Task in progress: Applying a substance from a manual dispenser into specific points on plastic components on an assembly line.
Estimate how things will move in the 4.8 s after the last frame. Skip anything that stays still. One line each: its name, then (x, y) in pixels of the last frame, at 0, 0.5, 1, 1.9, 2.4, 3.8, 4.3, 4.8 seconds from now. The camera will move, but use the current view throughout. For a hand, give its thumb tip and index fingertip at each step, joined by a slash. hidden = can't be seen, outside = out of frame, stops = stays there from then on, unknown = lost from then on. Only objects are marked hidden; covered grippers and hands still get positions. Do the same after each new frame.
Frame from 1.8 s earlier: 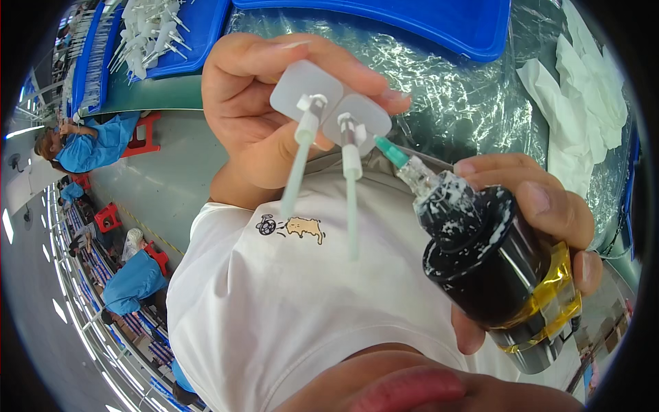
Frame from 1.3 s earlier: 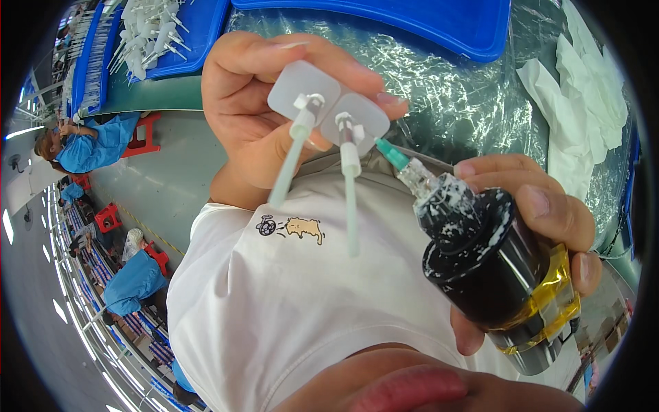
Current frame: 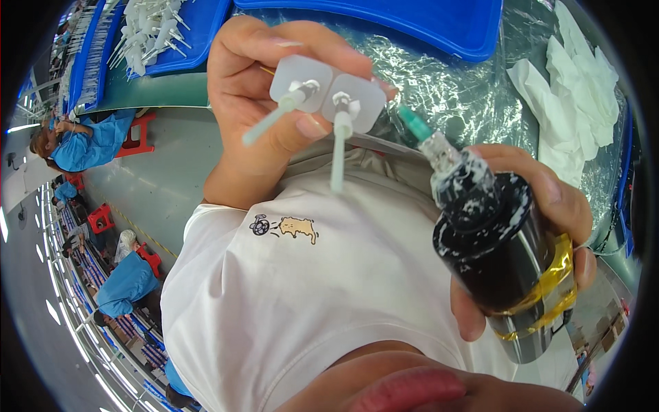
black glue dispenser with green needle tip and yellow tape: (494, 247) (547, 291) (540, 288) (533, 279) (539, 277) (527, 292) (528, 285) (519, 282)
pair of white plastic components with stems: (327, 95) outside outside outside hidden hidden hidden hidden
pair of white plastic components with stems: hidden hidden hidden hidden hidden hidden (201, 9) (337, 38)
left hand: (317, 142)/(297, 42) (324, 15)/outside outside outside outside outside (179, 17)/outside (356, 71)/(318, 28)
right hand: (424, 333)/(607, 233) (471, 320)/(618, 258) (479, 314)/(609, 276) (473, 299)/(601, 269) (498, 320)/(600, 251) (493, 305)/(584, 278) (511, 322)/(593, 273) (465, 335)/(597, 276)

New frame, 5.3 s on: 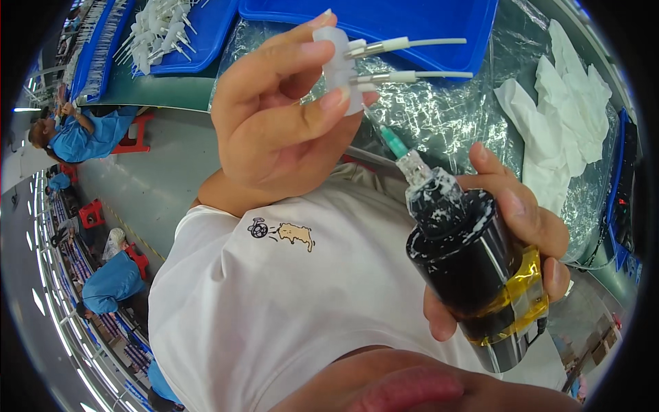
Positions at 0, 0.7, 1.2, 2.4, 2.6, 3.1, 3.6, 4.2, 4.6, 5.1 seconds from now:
black glue dispenser with green needle tip and yellow tape: (472, 268) (449, 250) (443, 250) (446, 251) (446, 249) (453, 255) (453, 254) (453, 251) (453, 251) (449, 258)
pair of white plastic components with stems: (339, 71) (336, 82) (334, 82) (342, 87) (340, 89) (339, 96) (342, 103) stops
left hand: (356, 98)/(352, 93) (327, 112)/(327, 126) (324, 122)/(326, 108) (369, 132)/(315, 103) (369, 131)/(304, 109) (339, 150)/(299, 85) (334, 158)/(306, 79) (332, 155)/(305, 77) (330, 155)/(303, 79) (331, 157)/(310, 71)
right hand: (423, 342)/(556, 233) (422, 334)/(542, 216) (418, 330)/(544, 210) (413, 329)/(550, 215) (413, 331)/(557, 221) (410, 339)/(557, 213) (417, 328)/(495, 191) (506, 279)/(477, 180) (451, 306)/(474, 185) (427, 331)/(485, 185)

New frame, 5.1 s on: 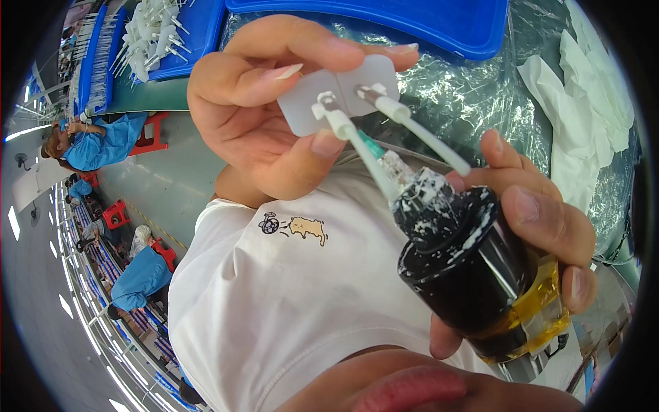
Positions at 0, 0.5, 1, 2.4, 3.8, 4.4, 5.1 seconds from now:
black glue dispenser with green needle tip and yellow tape: (470, 270) (478, 273) (501, 291) (514, 271) (475, 270) (476, 274) (473, 277)
pair of white plastic components with stems: (339, 96) (336, 92) (249, 49) (339, 85) (342, 96) (331, 98) (324, 99)
left hand: (334, 156)/(293, 62) (321, 138)/(270, 56) (254, 87)/(214, 42) (349, 161)/(310, 24) (331, 196)/(322, 52) (276, 173)/(341, 37) (237, 135)/(343, 28)
right hand: (441, 343)/(514, 188) (418, 351)/(532, 182) (432, 339)/(602, 309) (471, 353)/(589, 280) (497, 303)/(540, 196) (479, 304)/(546, 202) (462, 306)/(557, 219)

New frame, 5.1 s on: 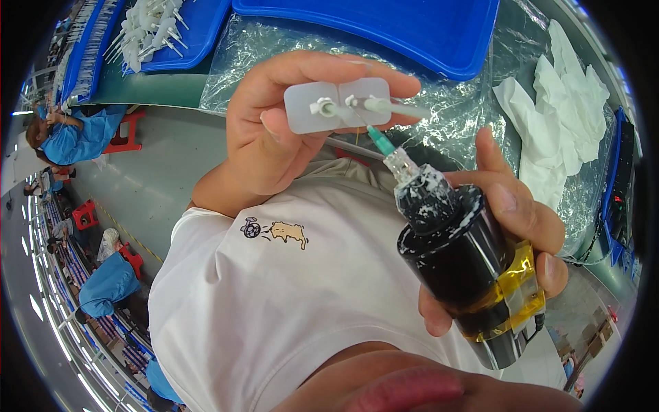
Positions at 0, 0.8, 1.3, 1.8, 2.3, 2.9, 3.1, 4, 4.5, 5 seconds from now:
black glue dispenser with green needle tip and yellow tape: (459, 262) (458, 263) (456, 263) (457, 262) (454, 263) (464, 265) (473, 260) (499, 279) (496, 282) (502, 287)
pair of white plastic components with stems: (338, 105) (332, 102) (324, 105) (324, 113) (321, 114) (328, 111) (303, 97) (416, 1) outside hidden
left hand: (257, 128)/(357, 46) (271, 99)/(358, 58) (248, 94)/(365, 75) (223, 97)/(362, 80) (262, 92)/(366, 90) (239, 96)/(365, 83) (217, 80)/(342, 50) (397, 13)/outside outside outside
right hand: (448, 291)/(527, 207) (433, 295)/(541, 221) (437, 308)/(549, 224) (417, 328)/(558, 241) (401, 327)/(575, 235) (433, 332)/(573, 240) (466, 319)/(518, 196) (454, 296)/(567, 260) (444, 306)/(566, 280) (447, 303)/(566, 282)

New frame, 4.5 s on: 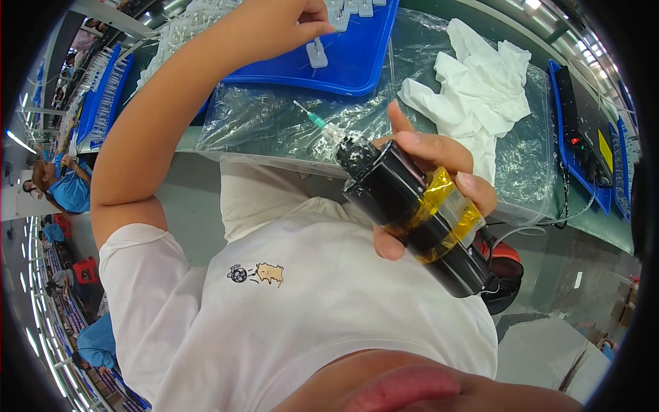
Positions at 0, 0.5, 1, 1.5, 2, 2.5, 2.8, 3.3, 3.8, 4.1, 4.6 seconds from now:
black glue dispenser with green needle tip and yellow tape: (408, 209) (414, 210) (409, 211) (408, 212) (395, 216) (408, 217) (408, 215) (399, 183) (417, 209) (407, 223) (384, 207)
pair of white plastic components with stems: hidden hidden hidden hidden hidden hidden hidden (142, 52) (212, 73) (242, 90) (264, 115)
left hand: (334, 29)/(323, 20) (369, 10)/(360, 1) (351, 0)/outside outside (181, 76)/(178, 65) (170, 65)/(164, 42) (164, 81)/(159, 61) (147, 64)/(138, 50) (196, 81)/(205, 55) (232, 98)/(226, 74) (286, 125)/(270, 130)
right hand: (381, 255)/(479, 179) (381, 250)/(476, 177) (379, 250)/(476, 173) (372, 246)/(468, 183) (360, 244)/(457, 180) (375, 243)/(465, 177) (392, 251)/(453, 161) (423, 231)/(471, 140) (418, 257)/(493, 173) (409, 290)/(474, 188) (377, 292)/(463, 154)

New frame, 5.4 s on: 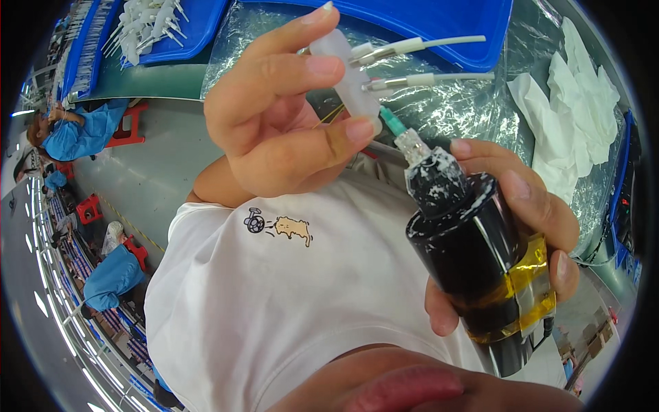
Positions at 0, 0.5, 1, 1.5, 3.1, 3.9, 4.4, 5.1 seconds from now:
black glue dispenser with green needle tip and yellow tape: (471, 255) (463, 261) (461, 257) (460, 260) (469, 267) (487, 297) (484, 306) (485, 337)
pair of white plastic components with stems: (346, 80) (340, 82) (347, 79) (352, 87) (349, 101) (383, 131) (390, 134) (398, 181)
left hand: (341, 115)/(323, 87) (330, 125)/(284, 69) (369, 96)/(349, 114) (366, 115)/(341, 113) (343, 139)/(293, 107) (358, 179)/(308, 130) (285, 170)/(322, 138) (339, 203)/(323, 210)
right hand: (417, 334)/(587, 249) (405, 326)/(584, 254) (400, 327)/(584, 275) (398, 335)/(587, 270) (410, 341)/(594, 264) (422, 355)/(595, 308) (454, 362)/(549, 265) (412, 377)/(565, 351)

